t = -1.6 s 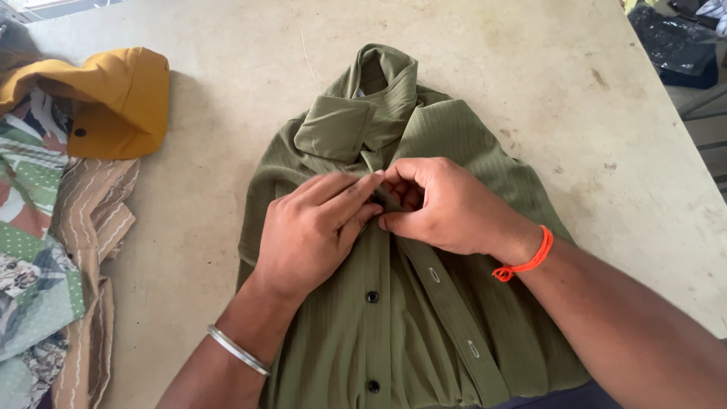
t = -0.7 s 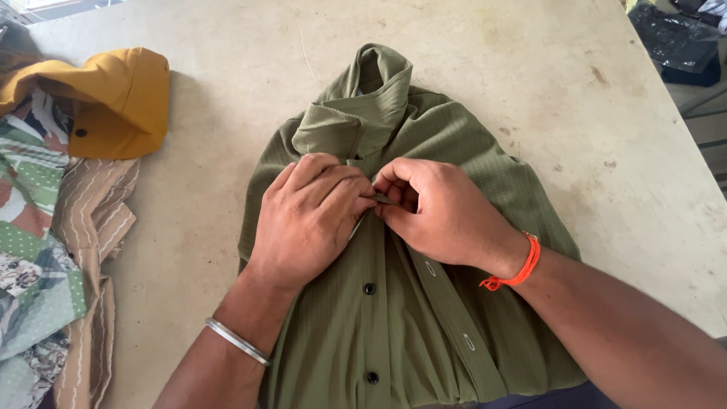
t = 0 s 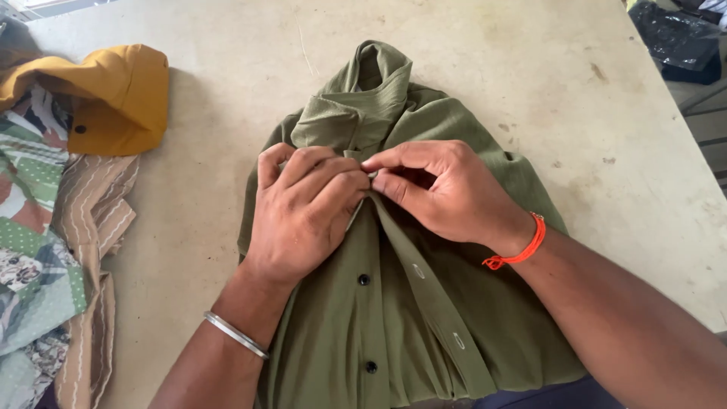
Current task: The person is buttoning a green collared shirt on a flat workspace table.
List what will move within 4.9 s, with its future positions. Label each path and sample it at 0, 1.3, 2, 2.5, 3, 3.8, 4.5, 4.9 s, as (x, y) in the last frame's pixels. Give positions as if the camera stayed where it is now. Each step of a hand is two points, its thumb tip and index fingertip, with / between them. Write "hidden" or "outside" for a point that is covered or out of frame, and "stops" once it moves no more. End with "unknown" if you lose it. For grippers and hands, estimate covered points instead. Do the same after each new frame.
green collared shirt: (395, 264) (394, 245) (381, 224) (387, 207) (389, 215) (384, 212) (386, 216) (389, 219)
left hand: (358, 189)/(357, 178) (344, 173)/(324, 125) (356, 191)/(348, 191) (368, 210)/(364, 206) (364, 206)/(360, 200) (367, 201)/(363, 190) (368, 206)/(366, 196) (365, 218)/(366, 204)
right hand: (380, 176)/(371, 165) (373, 152)/(375, 93) (378, 154)/(403, 140) (409, 179)/(407, 165) (419, 214)/(426, 199) (400, 190)/(403, 190) (385, 202)/(391, 205) (382, 201)/(391, 203)

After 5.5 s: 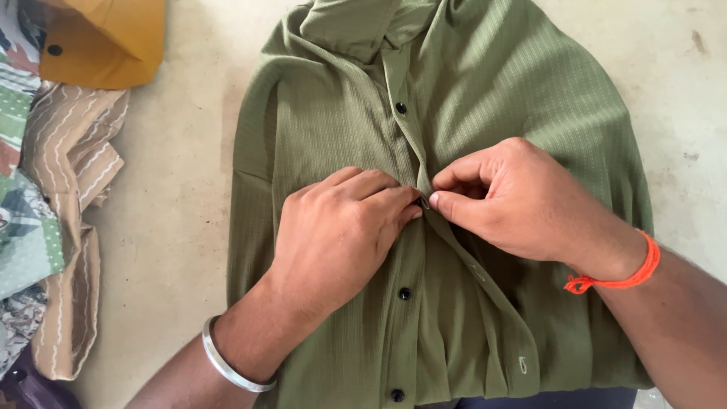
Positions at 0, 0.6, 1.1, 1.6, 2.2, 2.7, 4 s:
left hand: (415, 212)/(408, 198) (414, 216)/(409, 198) (410, 220)/(403, 202) (403, 211)/(404, 193) (409, 215)/(413, 200) (393, 234)/(386, 224) (353, 229)/(354, 218)
right hand: (431, 197)/(433, 196) (438, 216)/(426, 210) (438, 216)/(418, 204) (431, 208)/(417, 201) (431, 206)/(428, 203) (431, 216)/(431, 206) (431, 190)/(433, 113)

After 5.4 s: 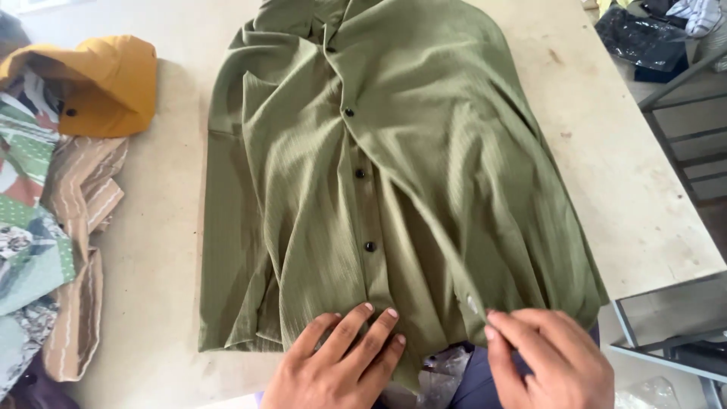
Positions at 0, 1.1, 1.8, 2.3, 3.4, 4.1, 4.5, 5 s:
left hand: (381, 362)/(393, 337) (354, 156)/(351, 153) (370, 180)/(364, 177) (370, 181)/(366, 178) (380, 172)/(373, 170) (382, 181)/(382, 147) (382, 177)/(375, 159) (377, 170)/(367, 162)
right hand: (489, 331)/(493, 314) (388, 162)/(399, 163) (390, 189)/(390, 165) (395, 166)/(393, 164) (396, 168)/(391, 174) (396, 167)/(385, 171) stops

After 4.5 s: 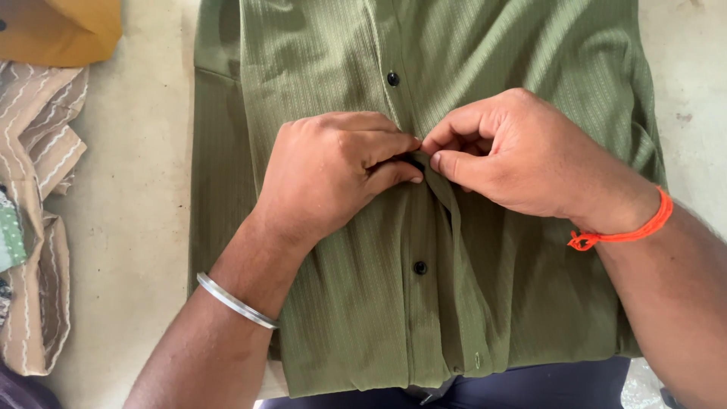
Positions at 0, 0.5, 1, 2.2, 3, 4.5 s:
left hand: (418, 175)/(410, 146) (412, 164)/(398, 149) (413, 148)/(397, 135) (406, 150)/(402, 139) (399, 155)/(395, 153) (393, 150)/(394, 147)
right hand: (439, 159)/(426, 163) (434, 162)/(421, 160) (431, 151)/(418, 150) (431, 164)/(420, 149) (425, 149)/(426, 136) (428, 140)/(433, 136)

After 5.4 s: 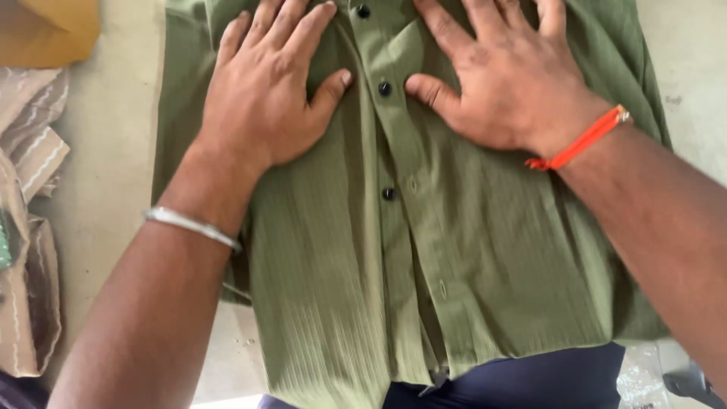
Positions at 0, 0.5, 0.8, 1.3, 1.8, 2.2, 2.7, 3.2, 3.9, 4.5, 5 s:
green collared shirt: (403, 148) (413, 137) (406, 138) (395, 133) (395, 125) (394, 120) (382, 120) (384, 114) (384, 141) (393, 145) (388, 141)
left hand: (345, 77)/outside (346, 29)/(318, 8) (380, 376)/(400, 342) (395, 402)/(383, 359) (397, 380)/(394, 364) (390, 373)/(395, 367) (411, 367)/(406, 360) (380, 343)/(372, 338) (368, 115)/(365, 101) (369, 138)/(371, 131) (377, 140)/(368, 137)
right hand: (413, 85)/outside (430, 58)/(470, 28) (505, 394)/(513, 333) (508, 378)/(497, 351) (479, 352)/(475, 342) (518, 380)/(521, 378) (501, 382)/(501, 369) (485, 398)/(474, 380) (385, 115)/(412, 117) (397, 150)/(428, 131) (413, 127)/(421, 129)

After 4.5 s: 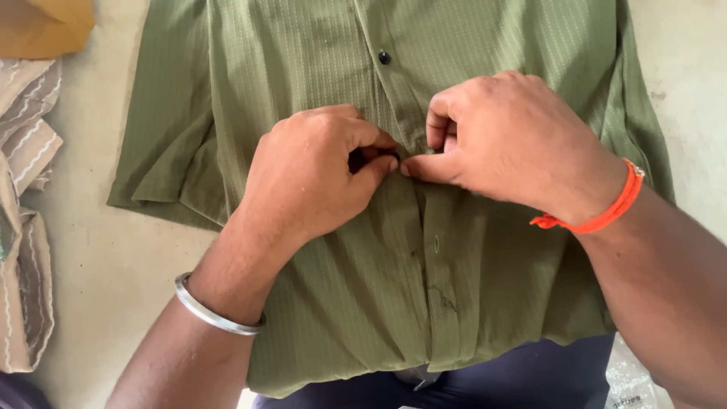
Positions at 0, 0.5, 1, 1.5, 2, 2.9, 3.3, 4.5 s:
left hand: (385, 158)/(387, 150) (394, 160)/(383, 155) (396, 153)/(393, 145) (401, 154)/(395, 146) (402, 154)/(396, 143) (400, 164)/(399, 126) (399, 165)/(394, 120) (395, 151)/(392, 135)
right hand: (413, 169)/(446, 149) (431, 147)/(438, 147) (438, 142)/(429, 151) (421, 141)/(420, 152) (423, 142)/(419, 148) (408, 157)/(407, 149) (408, 153)/(417, 156) (421, 130)/(417, 137)

